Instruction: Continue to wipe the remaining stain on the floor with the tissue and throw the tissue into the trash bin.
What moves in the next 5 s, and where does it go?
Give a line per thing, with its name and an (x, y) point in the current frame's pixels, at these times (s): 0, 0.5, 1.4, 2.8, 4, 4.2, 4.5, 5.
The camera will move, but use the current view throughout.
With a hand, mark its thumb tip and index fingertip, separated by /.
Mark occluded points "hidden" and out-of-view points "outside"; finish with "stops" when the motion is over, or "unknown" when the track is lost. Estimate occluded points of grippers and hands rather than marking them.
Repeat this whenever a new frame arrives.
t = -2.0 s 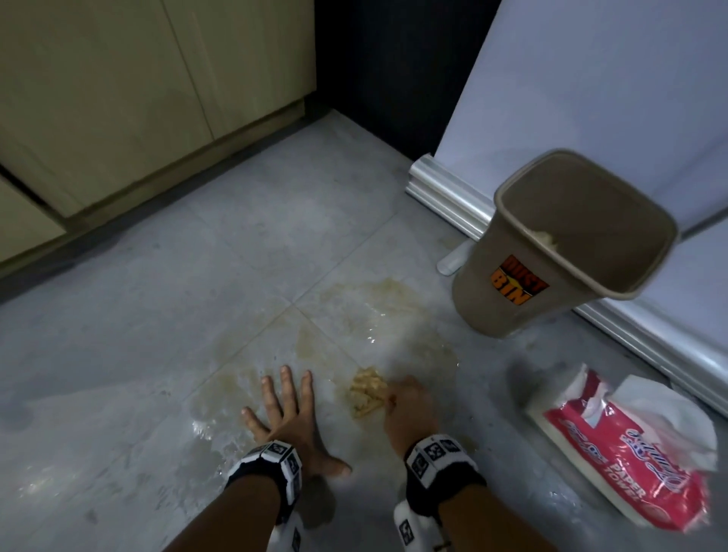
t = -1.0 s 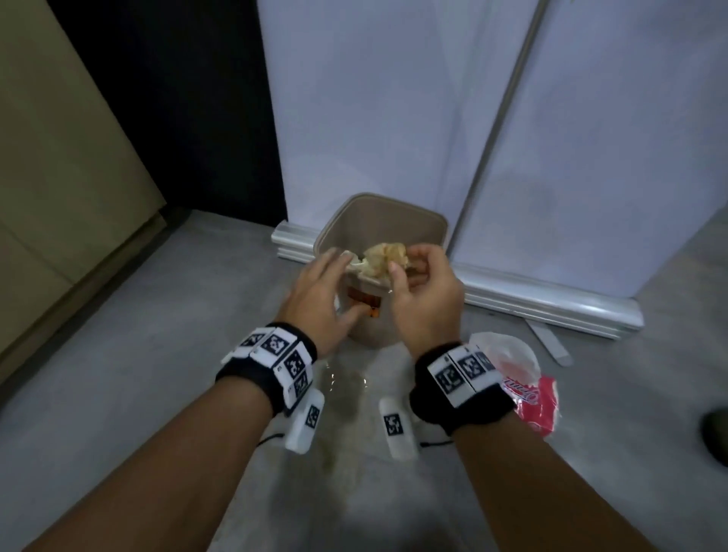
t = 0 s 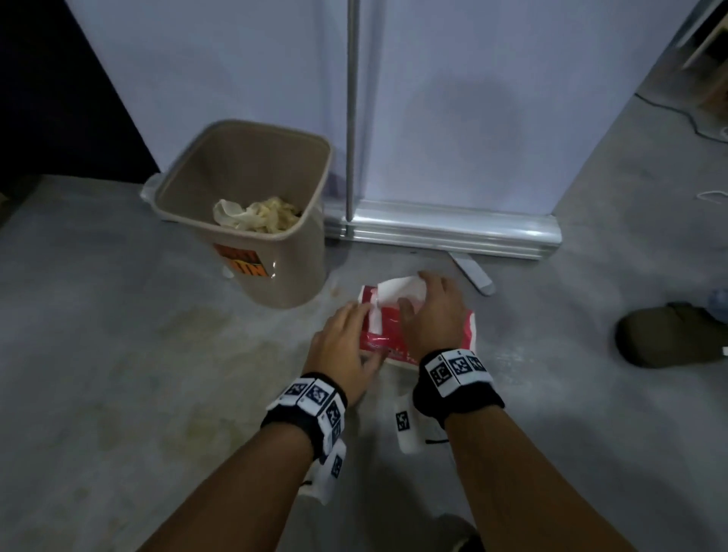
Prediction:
white paper tissue: (400, 291) (408, 297) (330, 287) (100, 544) (87, 529) (42, 496) (78, 537) outside
left hand: (387, 345)/(369, 300) (417, 359)/(357, 292) (354, 354)/(315, 306) outside outside outside outside outside
right hand: (405, 298)/(420, 273) (422, 297)/(427, 297) (374, 248)/(379, 252) outside/(103, 518) (115, 537)/(85, 511) (44, 530)/(28, 485) outside/(77, 518) outside

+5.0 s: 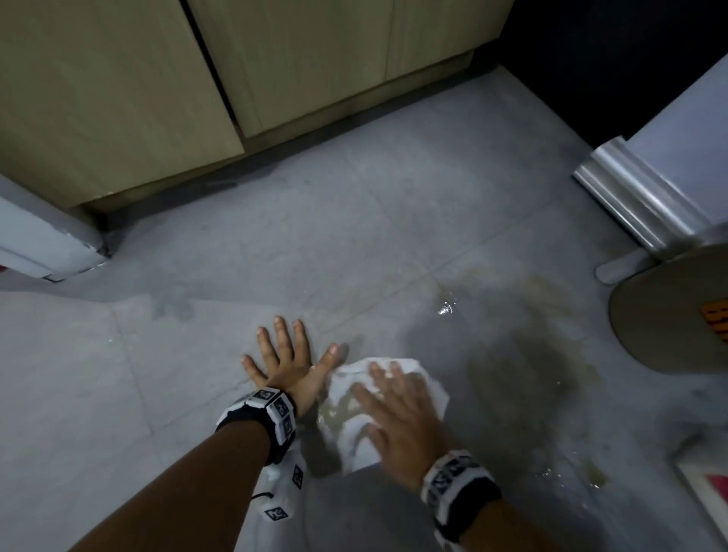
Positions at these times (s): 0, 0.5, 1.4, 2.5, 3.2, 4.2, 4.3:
white paper tissue: (375, 407) (368, 373) (390, 316) (396, 344) (446, 360) (474, 356) (451, 354)
left hand: (338, 345)/(300, 321) (337, 343)/(301, 321) (339, 343)/(302, 321) (360, 361)/(294, 321) (416, 412)/(353, 326) stops
right hand: (374, 422)/(362, 381) (343, 391)/(339, 346) (363, 333)/(372, 296) (366, 369)/(370, 328) (435, 388)/(447, 348) (456, 377)/(473, 342) (421, 393)/(429, 349)

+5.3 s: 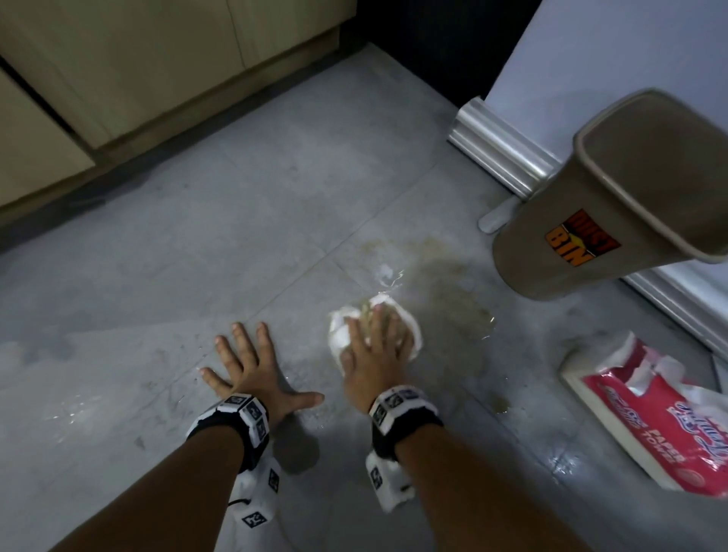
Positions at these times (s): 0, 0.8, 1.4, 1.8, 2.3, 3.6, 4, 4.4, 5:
white paper tissue: (373, 328) (423, 360) (430, 358) (472, 374) (465, 352) (468, 364) (451, 383) (430, 373) (501, 344)
left hand: (330, 394)/(257, 324) (332, 394)/(259, 324) (334, 398)/(269, 324) (406, 437)/(356, 336) (406, 435)/(357, 335) (405, 435)/(357, 335) (406, 432)/(357, 334) (404, 434)/(354, 334) (498, 385)/(512, 331)
right hand: (348, 355)/(351, 322) (399, 383)/(402, 354) (399, 381)/(399, 351) (448, 394)/(444, 365) (429, 373)/(430, 345) (478, 383)/(477, 373) (433, 413)/(440, 384) (424, 412)/(420, 384) (501, 346)/(506, 338)

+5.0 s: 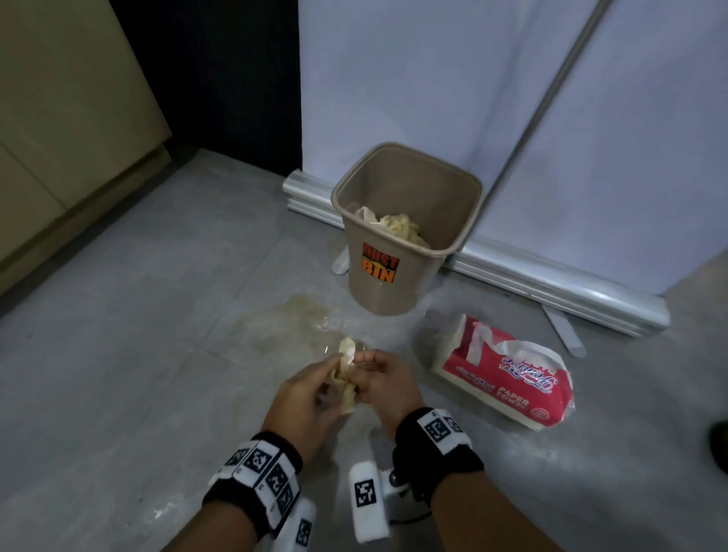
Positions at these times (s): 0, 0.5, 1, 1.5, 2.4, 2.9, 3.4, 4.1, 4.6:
white paper tissue: (346, 371) (421, 236) (407, 224) hidden hidden hidden hidden hidden hidden
white paper tissue: (532, 353) (532, 353) (532, 353) (532, 353) (498, 349) (532, 323) (432, 326) (333, 363) (344, 361)
left hand: (352, 408)/(346, 357) (413, 253)/(401, 223) (400, 243)/(389, 221) (408, 266)/(386, 208) (504, 401)/(459, 335) (513, 399)/(459, 334) (422, 343)/(416, 350) (341, 358)/(356, 375) (301, 444)/(238, 388)
right hand: (348, 373)/(349, 364) (428, 239)/(430, 232) (426, 232)/(419, 235) (473, 257)/(479, 245) (517, 357)/(519, 357) (568, 311)/(566, 320) (498, 306)/(488, 319) (363, 387)/(350, 363) (331, 409)/(353, 377)

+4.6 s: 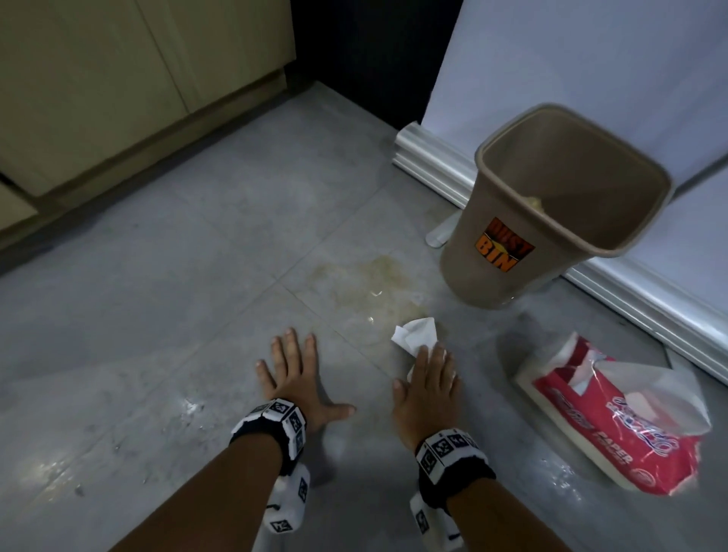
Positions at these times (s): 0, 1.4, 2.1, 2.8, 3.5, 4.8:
white paper tissue: (417, 340) (368, 308) (350, 309) (359, 297) (360, 275) (272, 307)
left hand: (357, 410)/(307, 334) (357, 410)/(307, 335) (356, 409)/(308, 335) (356, 407)/(307, 334) (320, 391)/(263, 319) (309, 380)/(264, 320)
right hand: (393, 386)/(422, 359) (349, 343)/(366, 316) (343, 348)/(348, 320) (365, 342)/(364, 315) (333, 308)/(356, 277) (277, 346)/(279, 315)

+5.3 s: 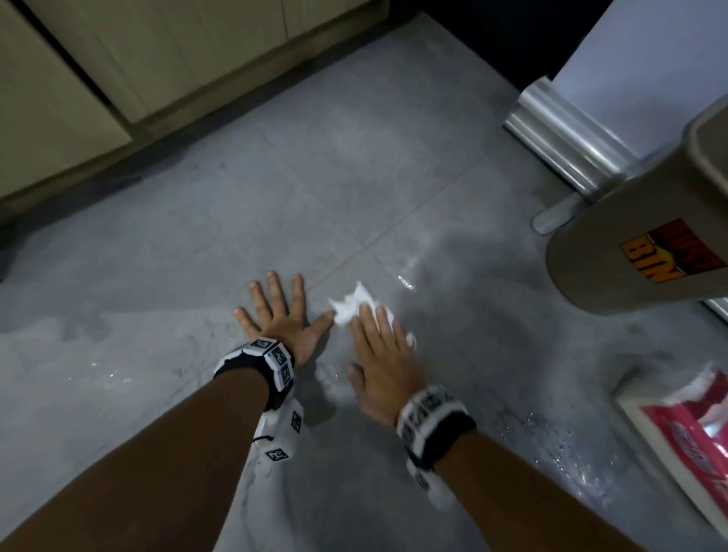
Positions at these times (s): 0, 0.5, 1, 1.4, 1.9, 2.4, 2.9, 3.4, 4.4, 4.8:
white paper tissue: (364, 310) (341, 343) (337, 352) (336, 341) (340, 344) (348, 339) (415, 344) (441, 358) (532, 355) (565, 376)
left hand: (333, 311)/(298, 277) (327, 304)/(300, 278) (329, 303)/(302, 278) (332, 304)/(301, 278) (334, 307)/(301, 279) (337, 311)/(300, 279) (342, 316)/(298, 278) (400, 372)/(371, 295) (431, 411)/(390, 317) (429, 412)/(390, 318)
right hand: (358, 367)/(363, 321) (318, 395)/(329, 344) (298, 400)/(309, 350) (292, 384)/(293, 333) (316, 395)/(327, 341) (328, 387)/(335, 339) (422, 375)/(414, 353) (463, 364)/(469, 360) (489, 379)/(531, 355) (516, 397)/(566, 374)

